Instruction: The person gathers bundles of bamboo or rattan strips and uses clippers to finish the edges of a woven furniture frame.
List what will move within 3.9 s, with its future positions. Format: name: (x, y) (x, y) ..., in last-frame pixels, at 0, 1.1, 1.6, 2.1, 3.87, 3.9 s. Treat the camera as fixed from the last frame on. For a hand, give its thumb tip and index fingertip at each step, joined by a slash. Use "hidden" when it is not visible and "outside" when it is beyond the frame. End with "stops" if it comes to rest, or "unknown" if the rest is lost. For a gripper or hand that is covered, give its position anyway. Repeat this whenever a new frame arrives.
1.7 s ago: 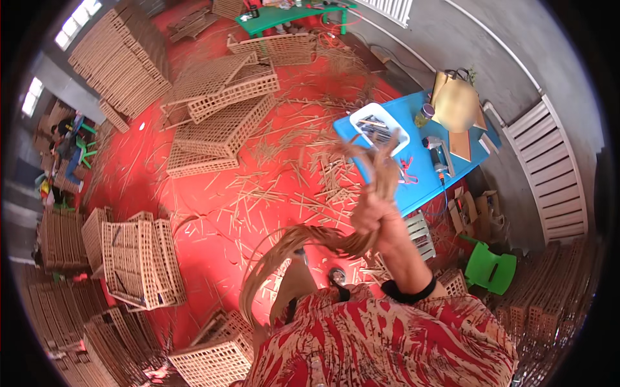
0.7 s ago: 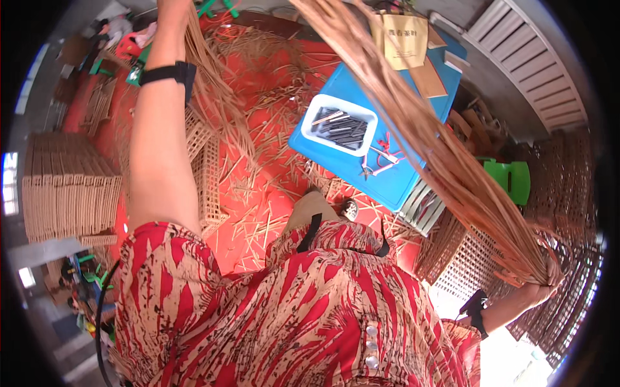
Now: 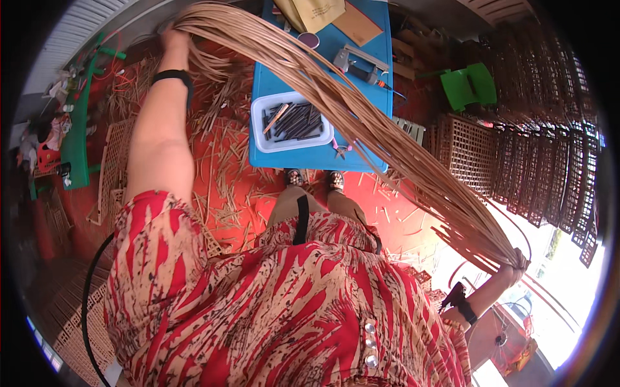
thick bundle of tan rattan strips: (334, 100) (343, 148) (315, 113) (300, 88) (309, 106) (309, 106)
left hand: (158, 27)/(163, 22) (232, 57)/(231, 49) (150, 40)/(149, 33) (155, 23)/(152, 27) (279, 214)/(274, 208) (276, 214)/(272, 209)
right hand: (528, 248)/(521, 260) (451, 286)/(452, 284) (458, 258)/(456, 259) (468, 210)/(465, 216) (386, 252)/(388, 254) (386, 251)/(388, 253)

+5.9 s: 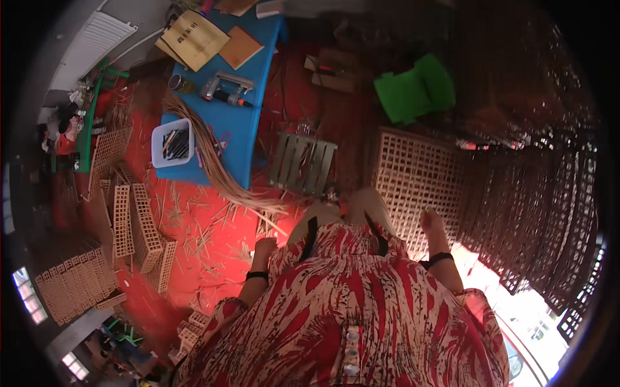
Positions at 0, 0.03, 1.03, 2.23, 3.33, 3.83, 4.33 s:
thin bunch of long rattan strips: hidden hidden hidden (220, 3) outside outside outside
left hand: (268, 245)/(268, 252) (269, 242)/(270, 249) (251, 39)/(245, 38) (257, 38)/(247, 37) stops
right hand: (423, 208)/(420, 209) (421, 199)/(419, 200) (365, 47)/(364, 48) outside outside outside/(227, 1) (230, 9)/(228, 11)

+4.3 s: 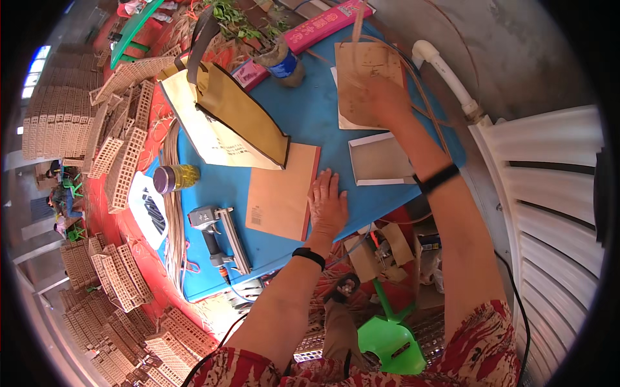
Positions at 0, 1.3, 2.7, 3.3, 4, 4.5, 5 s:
thin bunch of long rattan strips: (412, 82) outside outside outside (198, 370) (200, 361) (187, 376)
left hand: (343, 194)/(336, 175) (347, 324)/(348, 314) outside (168, 375)/(175, 377) (127, 359)/(127, 354) (117, 357)/(117, 358) (80, 322)/(80, 316)

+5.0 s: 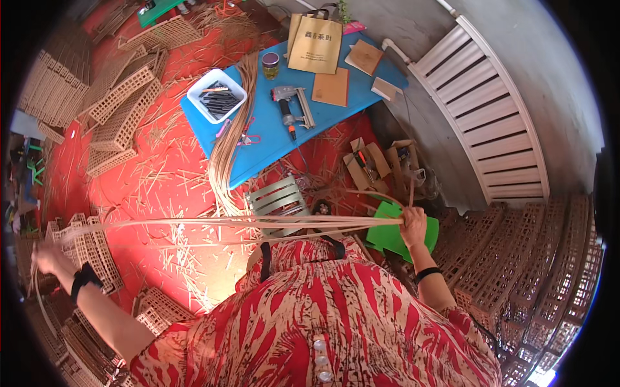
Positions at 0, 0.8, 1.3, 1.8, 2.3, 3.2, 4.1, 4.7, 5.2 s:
thin bunch of long rattan strips: (262, 223) (321, 228) (221, 205) (231, 202) (275, 157) (376, 155) (351, 76) (178, 4) outside
left hand: (38, 245)/(40, 240) (301, 242)/(304, 229) (139, 200)/(146, 198) (91, 201)/(99, 200) (124, 148)/(133, 151) (234, 93)/(239, 100) (168, 156)/(178, 166) (88, 156)/(96, 162) (144, 13)/(152, 20)
right hand: (402, 220)/(405, 217) (334, 226)/(342, 216) (300, 222)/(301, 214) (338, 226)/(335, 216) (360, 206)/(361, 204) (416, 257)/(413, 251) (511, 178)/(514, 199) (248, 2)/(242, 9) outside

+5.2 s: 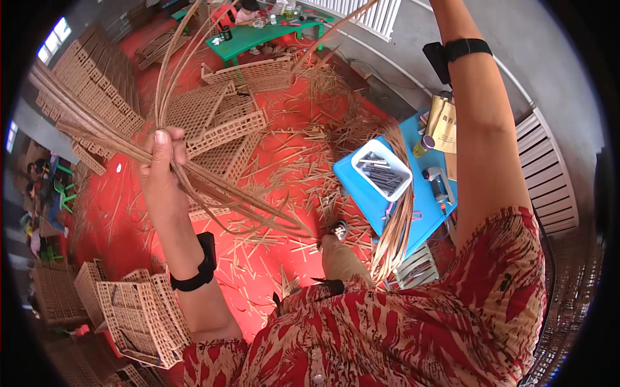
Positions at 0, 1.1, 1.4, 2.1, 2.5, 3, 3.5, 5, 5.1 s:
thin bunch of long rattan strips: (179, 53) (444, 85) (474, 101) (415, 198) (410, 202) (409, 195) hidden hidden hidden
left hand: (158, 131)/(179, 134) (497, 56)/(488, 57) (476, 123)/(477, 126) (427, 89)/(421, 85) (421, 96)/(418, 94) (413, 119)/(412, 118) (403, 122)/(405, 118) (334, 147)/(338, 146) (337, 142)/(335, 137)
right hand: outside (440, 54)/(449, 46) (514, 109)/(506, 105) (383, 305)/(381, 303) (371, 301)/(371, 298) (383, 290)/(380, 297) (404, 222)/(420, 227) (306, 274)/(308, 279) (296, 266)/(296, 270)

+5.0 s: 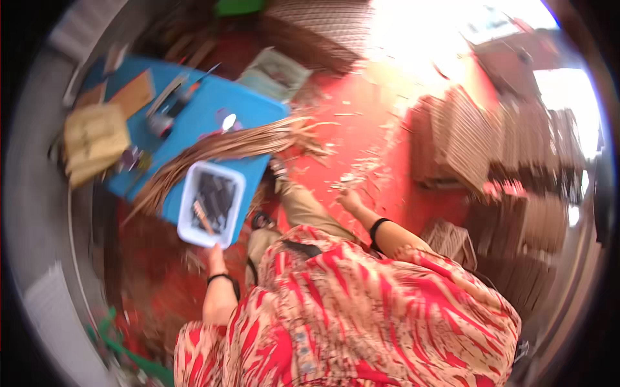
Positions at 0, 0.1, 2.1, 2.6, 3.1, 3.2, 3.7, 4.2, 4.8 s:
woven lattice panel: hidden hidden (332, 373) (332, 373) (332, 373) (332, 373) (332, 373) (296, 384) outside
left hand: (218, 237)/(213, 234) (212, 238)/(208, 242) (367, 129)/(363, 129) (386, 187)/(382, 185) (394, 229)/(393, 225) (381, 256)/(380, 252) (345, 311)/(343, 308) (301, 323)/(302, 317) (326, 367)/(325, 363)
right hand: (341, 197)/(343, 191) (339, 208)/(341, 205) (307, 291)/(304, 290) (303, 289)/(302, 291) (275, 273)/(275, 277) (264, 290)/(261, 292) (253, 316)/(251, 319) (245, 334)/(243, 326) (255, 359)/(256, 358)

